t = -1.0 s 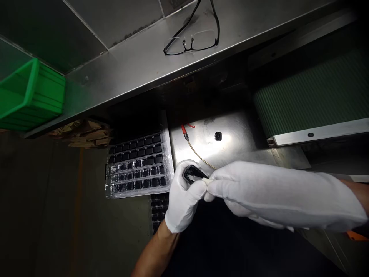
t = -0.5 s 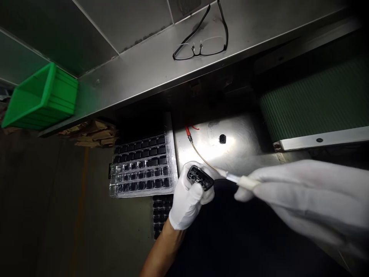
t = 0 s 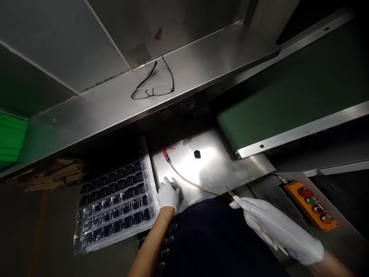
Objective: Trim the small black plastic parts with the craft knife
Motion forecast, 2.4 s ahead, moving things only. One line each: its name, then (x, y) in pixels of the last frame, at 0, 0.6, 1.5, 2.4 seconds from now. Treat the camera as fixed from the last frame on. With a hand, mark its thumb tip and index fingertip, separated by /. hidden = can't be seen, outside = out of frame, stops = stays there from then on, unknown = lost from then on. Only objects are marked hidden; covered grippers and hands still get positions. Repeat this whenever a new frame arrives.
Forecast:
craft knife with white handle: (236, 199) (257, 208) (217, 196) (218, 176)
small black plastic part: (197, 154) (200, 155) (180, 209) (187, 200)
left hand: (182, 183)/(171, 177) (203, 149)/(205, 151) (180, 191)/(190, 200) (184, 189)/(192, 185)
right hand: (236, 197)/(230, 204) (262, 211)/(246, 216) (215, 198)/(215, 202) (217, 177)/(218, 183)

